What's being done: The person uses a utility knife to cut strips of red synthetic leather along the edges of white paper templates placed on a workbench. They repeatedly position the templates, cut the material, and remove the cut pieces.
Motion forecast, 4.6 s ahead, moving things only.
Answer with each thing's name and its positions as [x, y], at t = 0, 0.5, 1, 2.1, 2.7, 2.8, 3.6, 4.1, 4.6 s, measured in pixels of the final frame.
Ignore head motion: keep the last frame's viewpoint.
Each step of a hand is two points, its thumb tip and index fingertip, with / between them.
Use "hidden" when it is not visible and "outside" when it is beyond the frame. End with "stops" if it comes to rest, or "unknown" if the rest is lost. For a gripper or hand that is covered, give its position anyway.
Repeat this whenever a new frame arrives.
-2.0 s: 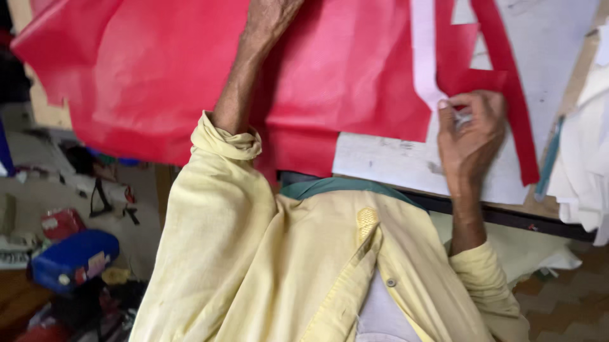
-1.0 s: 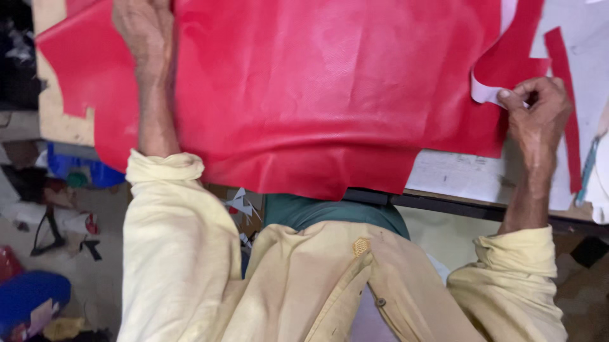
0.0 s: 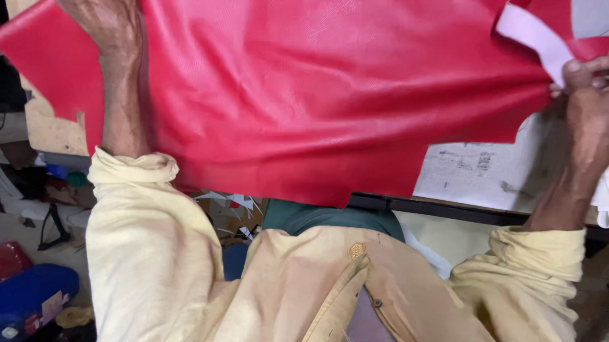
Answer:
large red synthetic leather sheet: [304, 66] [367, 57] [354, 56] [328, 72] stops
pale pink template strip: [528, 30] hidden hidden hidden [346, 220] [358, 197] [361, 131] [366, 129] [373, 127]
right hand: [568, 72]/[572, 73] [539, 79]/[544, 75] [550, 102]/[554, 93] [526, 202]/[526, 181] [404, 223]/[402, 218] [419, 204]/[419, 198] [437, 140]/[442, 133] [435, 136]/[438, 138] [459, 142]/[462, 141]

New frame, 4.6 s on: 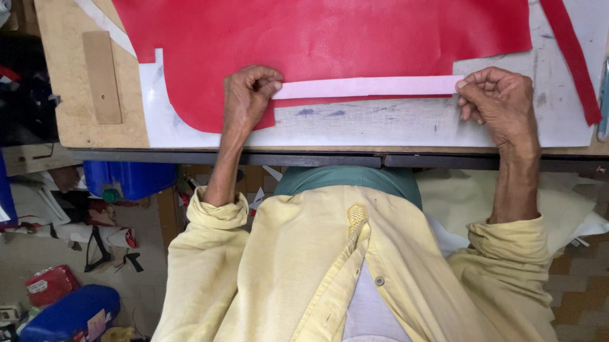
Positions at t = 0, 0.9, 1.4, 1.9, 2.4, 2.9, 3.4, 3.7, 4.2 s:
pale pink template strip: [366, 86] [362, 96] [362, 98] [362, 96] [364, 96] [362, 97] [356, 93] stops
teal utility knife: [604, 100] [604, 100] [604, 100] [604, 100] [604, 100] [604, 100] [604, 100] [604, 100] [604, 78]
left hand: [278, 83]/[279, 77] [279, 98]/[278, 87] [280, 102]/[280, 93] [279, 100]/[281, 93] [280, 98]/[281, 93] [278, 101]/[280, 93] [353, 133]/[343, 88] [366, 136]/[352, 89] [395, 131]/[381, 97]
right hand: [459, 85]/[462, 84] [455, 91]/[461, 82] [433, 105]/[442, 92] [448, 93]/[453, 94] [451, 92]/[457, 90] [441, 93]/[451, 91] [593, 108]/[592, 103] [589, 99]/[598, 97] [583, 91]/[598, 87]

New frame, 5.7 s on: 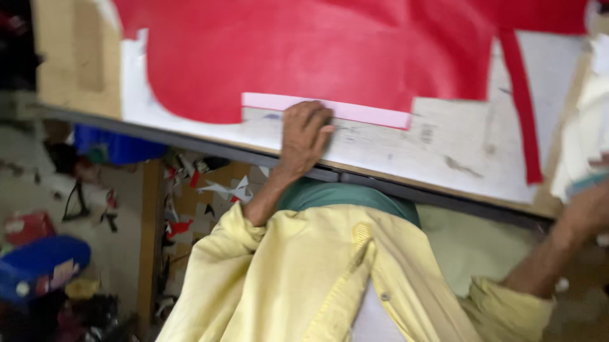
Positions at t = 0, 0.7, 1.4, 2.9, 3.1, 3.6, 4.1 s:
teal utility knife: [588, 182] [493, 148] [407, 117] [441, 124] [417, 138] [318, 189] [198, 233]
left hand: [333, 129]/[328, 113] [338, 114]/[339, 98] [372, 139]/[397, 123] [375, 135]/[398, 123] [373, 134]/[395, 120] [351, 152]/[368, 146] [230, 195]/[243, 193]
right hand: [599, 173]/[603, 162] [462, 103]/[466, 93] [405, 140]/[415, 130] [424, 140]/[431, 135] [420, 145]/[423, 138] [364, 160]/[357, 155] [285, 201]/[286, 199]

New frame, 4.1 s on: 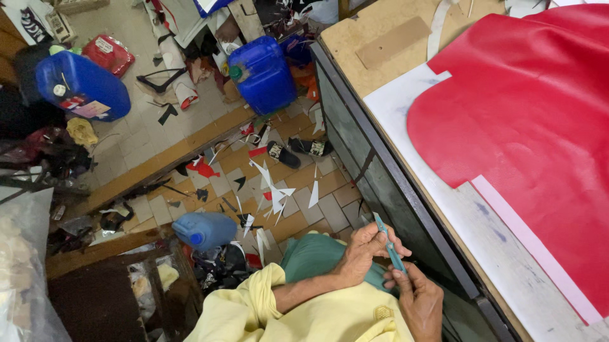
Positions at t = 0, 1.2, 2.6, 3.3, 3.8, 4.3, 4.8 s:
teal utility knife: [390, 247] [434, 267] [460, 320] [346, 235] [344, 233] [337, 248] [336, 270]
small metal knife blade: hidden hidden hidden [404, 276] [367, 274] [365, 282] [355, 307]
left hand: [386, 229]/[394, 238] [427, 272]/[425, 266] [458, 330]/[449, 320] [336, 212]/[347, 218] [328, 209]/[346, 219] [320, 223]/[338, 232] [323, 243]/[335, 254]
right hand: [397, 272]/[394, 270] [454, 275]/[459, 267] [480, 321]/[479, 322] [402, 281]/[397, 268] [368, 282]/[374, 277] [365, 288]/[372, 286] [354, 311]/[362, 307]

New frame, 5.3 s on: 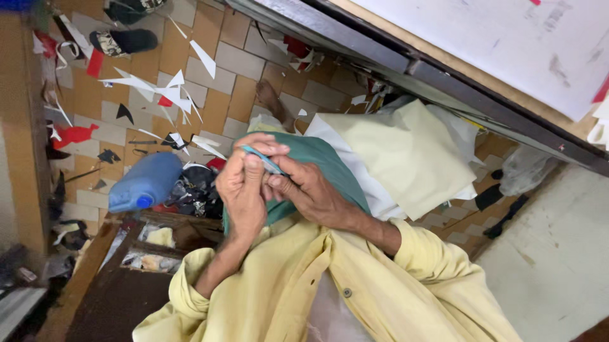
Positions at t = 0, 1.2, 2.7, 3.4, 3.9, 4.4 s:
teal utility knife: [265, 161] outside outside outside hidden hidden
left hand: [251, 156]/[270, 153] outside outside outside outside outside
right hand: [270, 180]/[261, 171] outside outside outside outside outside

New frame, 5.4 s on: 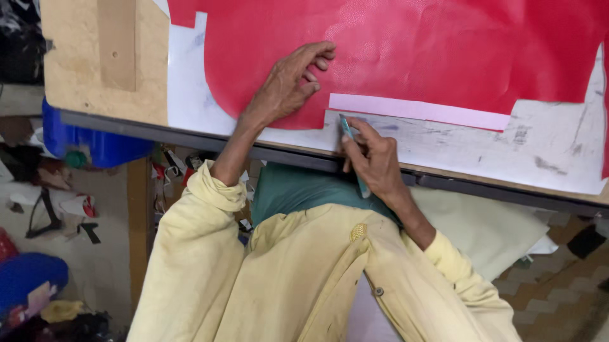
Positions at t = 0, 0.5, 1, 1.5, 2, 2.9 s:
pale pink template strip: [419, 110] [419, 110] [419, 110] [414, 113] [477, 166] outside
teal utility knife: [352, 141] [406, 138] [463, 136] [478, 118] [527, 218] outside
left hand: [315, 87]/[330, 45] [318, 89]/[333, 53] [323, 88]/[332, 80] [343, 109]/[357, 92] [430, 106]/[431, 113] [421, 15]/outside
right hand: [348, 138]/[347, 120] [331, 126]/[340, 100] [458, 138]/[452, 138] [460, 121]/[471, 121] [514, 202]/[516, 199] outside

